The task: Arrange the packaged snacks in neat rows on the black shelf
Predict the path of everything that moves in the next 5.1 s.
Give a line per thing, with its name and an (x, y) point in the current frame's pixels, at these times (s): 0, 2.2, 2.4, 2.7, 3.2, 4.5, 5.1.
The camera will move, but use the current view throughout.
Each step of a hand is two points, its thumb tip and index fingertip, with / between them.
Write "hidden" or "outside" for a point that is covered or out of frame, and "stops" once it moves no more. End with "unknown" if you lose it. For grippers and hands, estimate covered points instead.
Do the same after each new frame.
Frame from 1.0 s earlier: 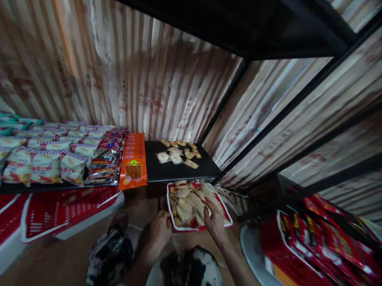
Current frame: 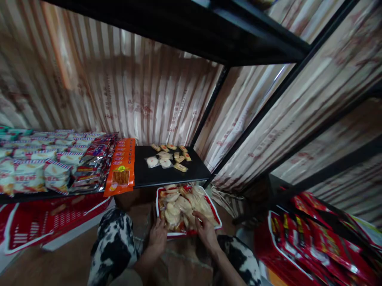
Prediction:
red plastic basket of snacks: (187, 209) (167, 207) stops
round white cake packet with red label: hidden hidden hidden hidden hidden (166, 182) (151, 156)
left hand: (163, 229)/(169, 226) (141, 227)/(144, 226) (140, 227)/(143, 228) (139, 221)/(141, 221) (152, 215)/(155, 212) (153, 185)/(155, 183) (149, 159)/(148, 160)
right hand: (196, 217)/(192, 214) (183, 219)/(180, 205) (182, 218)/(179, 205) (180, 213)/(178, 204) (173, 207)/(172, 196) (175, 174)/(174, 178) (156, 155)/(157, 155)

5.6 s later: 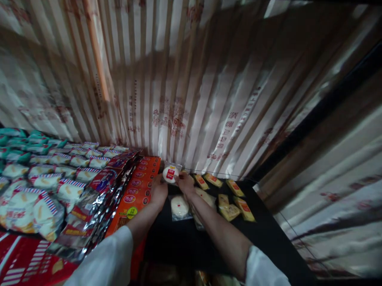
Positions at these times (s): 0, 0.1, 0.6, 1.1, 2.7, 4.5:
round white cake packet with red label: (171, 173) (170, 171) (167, 170) (167, 170) (166, 167) (166, 167)
round white cake packet with red label: (180, 207) (180, 207) (180, 207) (180, 207) (182, 234) (169, 181)
right hand: (175, 176)/(176, 175) (174, 175)/(175, 172) (172, 172)/(173, 171) (175, 176)/(174, 175) (189, 239)/(189, 239) (173, 180)/(171, 178)

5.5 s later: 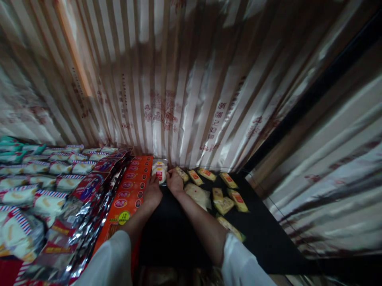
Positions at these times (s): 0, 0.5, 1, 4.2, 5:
round white cake packet with red label: (197, 195) (195, 196) (195, 208) (159, 182) (158, 182)
left hand: (155, 187)/(159, 178) (183, 196)/(185, 191) (191, 199)/(192, 186) (156, 186)/(159, 181) unknown
right hand: (168, 173)/(168, 173) (195, 193)/(193, 187) (207, 191)/(201, 185) (164, 183)/(166, 185) (196, 196)/(192, 192)

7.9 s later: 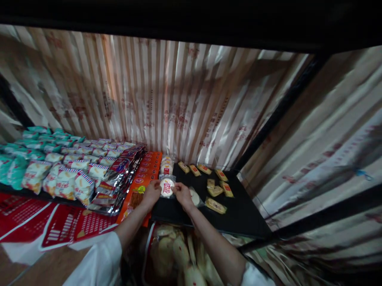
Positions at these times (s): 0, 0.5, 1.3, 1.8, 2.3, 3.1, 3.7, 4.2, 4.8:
round white cake packet with red label: (167, 188) (167, 179) stops
round white cake packet with red label: (193, 197) (193, 197) (193, 197) (190, 196) (187, 213) (197, 221) (186, 212) (171, 208) (168, 194)
left hand: (161, 188)/(162, 182) (163, 181)/(167, 175) (164, 184)/(165, 176) (181, 203)/(184, 195) (179, 211)/(177, 204) (179, 212)/(181, 211) (184, 224)/(182, 223) (165, 210)/(164, 207) unknown
right hand: (172, 187)/(172, 187) (172, 178)/(171, 177) (174, 176)/(175, 174) (197, 202)/(192, 197) (194, 220)/(190, 215) (199, 218)/(196, 215) (189, 215)/(190, 216) (181, 208)/(181, 204) (171, 192)/(173, 192)

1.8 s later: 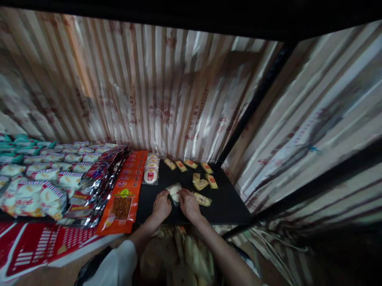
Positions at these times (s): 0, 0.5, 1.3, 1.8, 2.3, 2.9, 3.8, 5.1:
round white cake packet with red label: (175, 192) (172, 210) (179, 215) (169, 208) (154, 207) (153, 194) (150, 185) (149, 182)
left hand: (167, 201)/(170, 192) (165, 209)/(163, 203) (162, 211)/(164, 210) (167, 224)/(165, 223) (147, 212)/(146, 209) unknown
right hand: (182, 198)/(178, 193) (179, 216)/(175, 212) (182, 215)/(180, 212) (173, 213)/(173, 214) (163, 207)/(164, 203) (155, 192)/(158, 191) (154, 182)/(157, 179) (168, 274)/(163, 258)

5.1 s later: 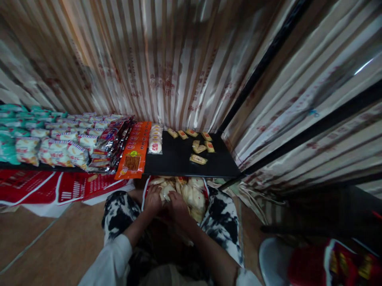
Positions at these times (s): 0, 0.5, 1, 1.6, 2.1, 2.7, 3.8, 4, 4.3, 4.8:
round white cake packet with red label: (167, 191) (165, 196) (168, 191) (160, 177) (158, 158) (157, 152) stops
left hand: (158, 196)/(163, 188) (156, 197)/(162, 191) (164, 194)/(165, 189) (158, 178)/(157, 175) unknown
right hand: (171, 204)/(167, 196) (171, 202)/(168, 201) (173, 186)/(170, 186) (165, 179)/(166, 178) (162, 158)/(162, 159) (162, 152)/(161, 151) (179, 166)/(178, 164) (192, 182)/(191, 181) (206, 194)/(203, 191) (203, 192)/(200, 190)

